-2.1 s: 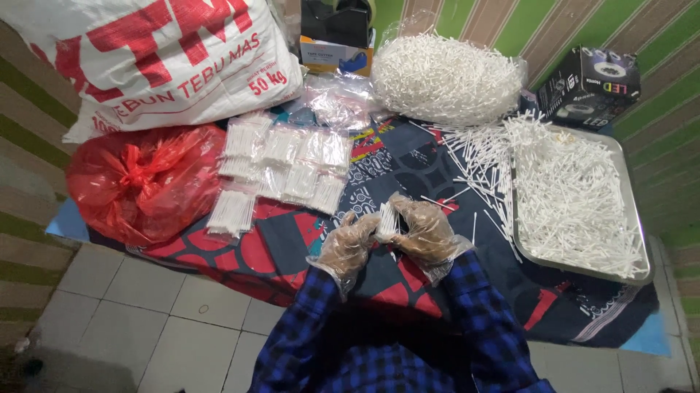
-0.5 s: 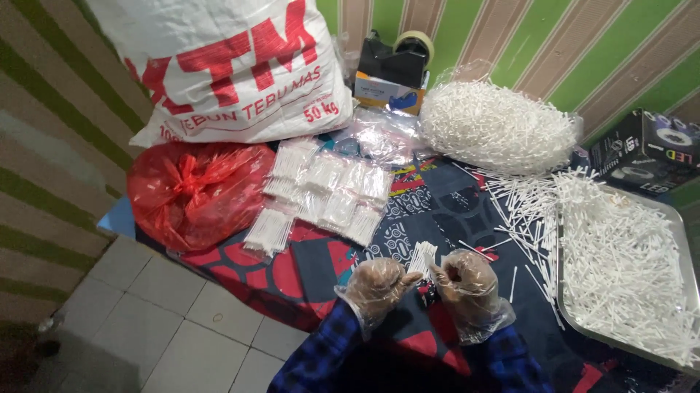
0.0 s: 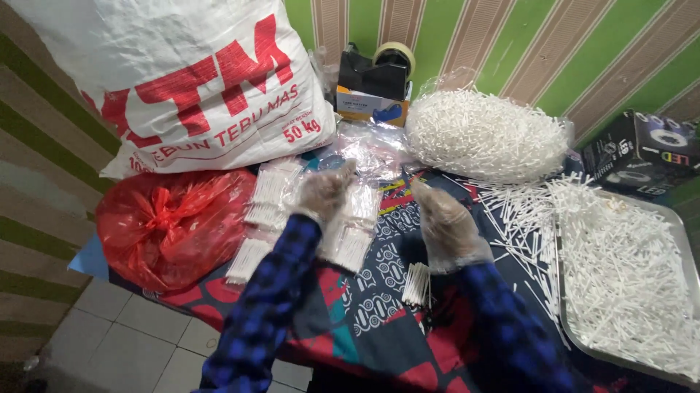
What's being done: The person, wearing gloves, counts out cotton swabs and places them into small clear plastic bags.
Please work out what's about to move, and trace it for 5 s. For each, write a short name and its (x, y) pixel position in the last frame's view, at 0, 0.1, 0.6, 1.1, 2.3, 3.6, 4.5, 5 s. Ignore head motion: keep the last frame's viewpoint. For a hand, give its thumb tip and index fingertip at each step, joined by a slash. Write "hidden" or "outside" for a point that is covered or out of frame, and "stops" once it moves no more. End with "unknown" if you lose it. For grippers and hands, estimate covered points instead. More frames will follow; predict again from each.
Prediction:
small clear plastic bag: hidden hidden hidden hidden (421, 186) (457, 234) (453, 224) (460, 209)
left hand: (337, 182)/(349, 168) (339, 154)/(339, 150) (296, 108)/(280, 104) (315, 188)/(324, 154) (419, 176)/(417, 160) (464, 228)/(467, 221) (456, 227)/(454, 212) (454, 225)/(464, 215)
right hand: (428, 209)/(410, 189) (390, 182)/(383, 165) (354, 163)/(362, 142) (364, 140)/(367, 134) (418, 179)/(410, 176) (462, 221)/(454, 217) (458, 228)/(455, 221) (464, 224)/(461, 221)

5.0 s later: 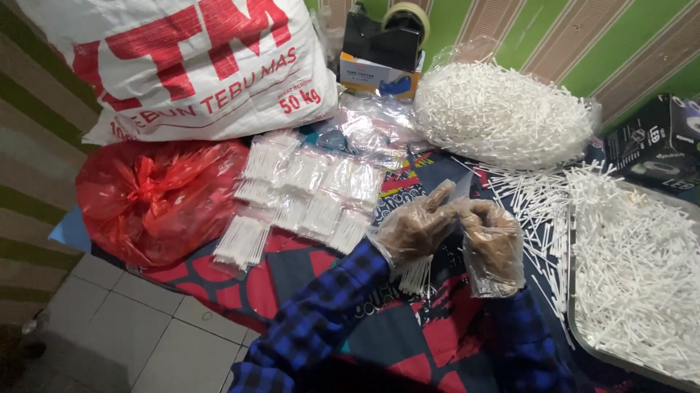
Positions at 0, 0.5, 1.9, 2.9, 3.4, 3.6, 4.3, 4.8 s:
small clear plastic bag: (459, 194) (469, 190) (422, 218) (410, 218) (410, 217) (413, 216) stops
left hand: (451, 212)/(463, 201) (449, 214)/(458, 205) (399, 215)/(433, 211) (373, 183)/(411, 213) (373, 187)/(401, 196) (373, 189)/(400, 195) (373, 200)/(394, 197) (379, 208)/(395, 201)
right hand: (463, 211)/(460, 208) (467, 207)/(461, 207) (449, 225)/(434, 223) (440, 267)/(449, 266) (443, 253)/(443, 247) (451, 243)/(450, 241) (465, 233)/(466, 227) (489, 232)/(493, 226)

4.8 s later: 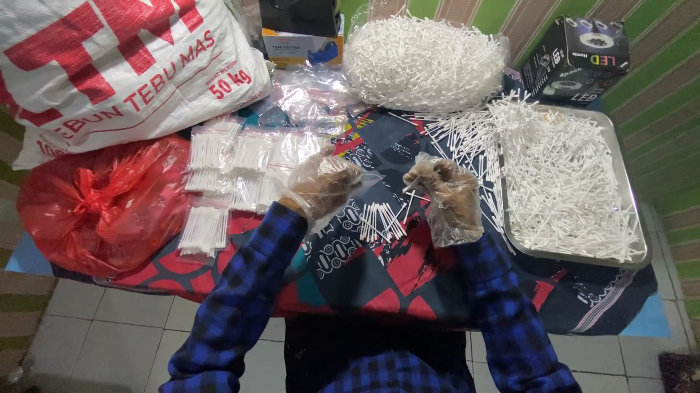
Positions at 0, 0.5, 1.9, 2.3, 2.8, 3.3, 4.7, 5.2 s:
small clear plastic bag: (362, 178) (376, 186) (380, 179) (373, 182) stops
left hand: (327, 174)/(340, 164) (340, 180)/(348, 170) (367, 178)/(367, 177) (367, 178)/(358, 173) (373, 172)/(357, 165) (362, 172)/(351, 184) (367, 182)/(351, 180) (357, 177)/(340, 173)
right hand: (419, 170)/(423, 165) (391, 168)/(399, 164) (424, 185)/(423, 174) (400, 218)/(422, 208) (393, 220)/(401, 215) (391, 209)/(397, 203) (393, 200)/(399, 186) (394, 200)/(399, 190)

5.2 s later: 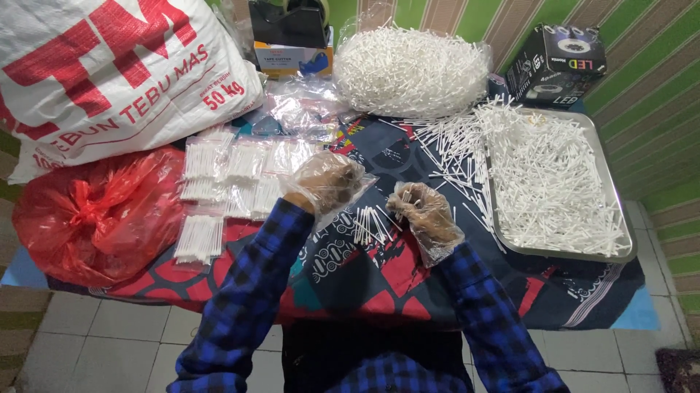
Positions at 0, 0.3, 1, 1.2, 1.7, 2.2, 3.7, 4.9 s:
small clear plastic bag: (361, 184) (361, 184) (372, 195) (376, 198) (373, 193) (373, 190) (348, 180) (374, 193)
left hand: (350, 182)/(333, 178) (359, 183)/(346, 187) (366, 192)/(355, 193) (382, 200)/(370, 197) (376, 184)/(365, 186) (374, 194)/(355, 181) (337, 178)/(341, 175) (386, 191)/(367, 176)
right hand: (385, 202)/(390, 193) (386, 204)/(390, 193) (394, 174)/(393, 177) (384, 179)/(388, 176) (380, 173)/(379, 162) (397, 189)/(399, 177) (350, 241)/(355, 234) (406, 200)/(392, 177)

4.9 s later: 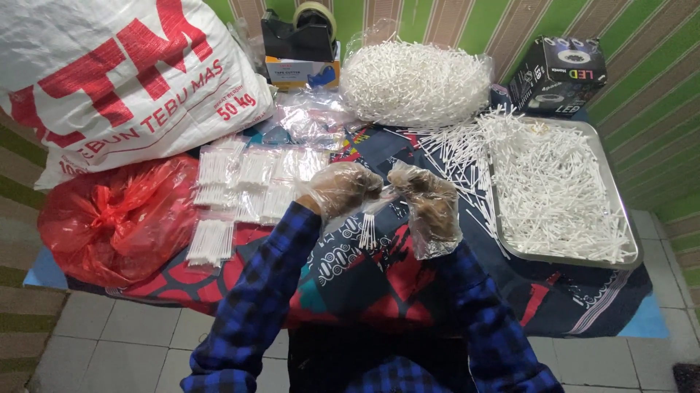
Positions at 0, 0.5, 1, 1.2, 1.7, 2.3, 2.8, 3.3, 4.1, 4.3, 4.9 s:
small bunch of white cotton swabs: (369, 230) (369, 230) (369, 230) (369, 230) (369, 230) (369, 230) (369, 230) (377, 219) (389, 203) (396, 193) (374, 190)
small clear plastic bag: (378, 199) (380, 199) (381, 200) (381, 198) (380, 194) (374, 190) (365, 181) (354, 184) (358, 188) (361, 189) (372, 192)
left hand: (391, 197)/(372, 183) (385, 202)/(376, 199) (376, 200)/(372, 204) (374, 196)/(375, 197) (381, 193)/(377, 188) (375, 186)/(371, 183) (354, 180)/(354, 179) (345, 179)/(345, 175) (339, 178)/(342, 185) (341, 181)/(347, 188) (371, 194)/(359, 184)
right hand: (409, 205)/(396, 183) (409, 190)/(404, 168) (393, 186)/(405, 169) (392, 187)/(405, 166) (384, 188)/(405, 161) (387, 186)/(394, 173) (377, 205)/(383, 206) (367, 222)/(375, 222) (381, 211)/(381, 206) (386, 209)/(386, 200) (386, 203)/(397, 177)

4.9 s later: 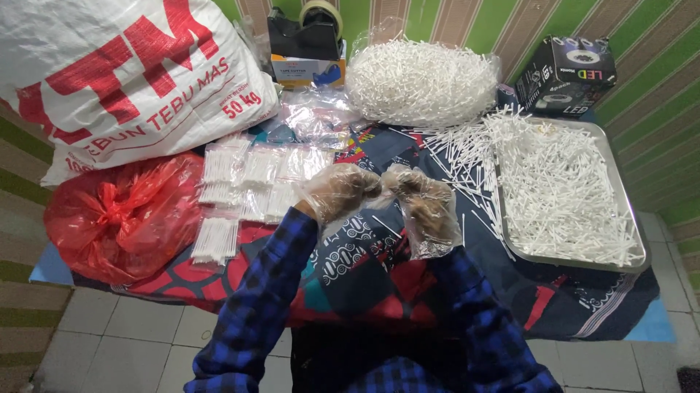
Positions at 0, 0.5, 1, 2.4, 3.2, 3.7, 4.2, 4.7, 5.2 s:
small bunch of white cotton swabs: (380, 193) (372, 193) (372, 194) (374, 191) (381, 182) (380, 182) (383, 181) (379, 171) (381, 175)
small clear plastic bag: (377, 195) (372, 194) (372, 195) (374, 192) (381, 182) (380, 182) (383, 180) (379, 169) (381, 172)
left hand: (376, 197)/(364, 187) (371, 192)/(356, 192) (368, 186)/(356, 193) (376, 193)/(364, 194) (383, 182)/(381, 181) (377, 177)/(376, 179) (394, 188)/(387, 151) (384, 179)/(375, 147) (377, 179)/(372, 152)
right hand: (391, 206)/(403, 180) (389, 190)/(395, 169) (384, 196)/(382, 186) (410, 212)/(410, 162) (388, 175)/(395, 159) (391, 183)/(392, 164) (392, 176)/(405, 150) (387, 177)/(388, 156) (380, 174)/(381, 177)

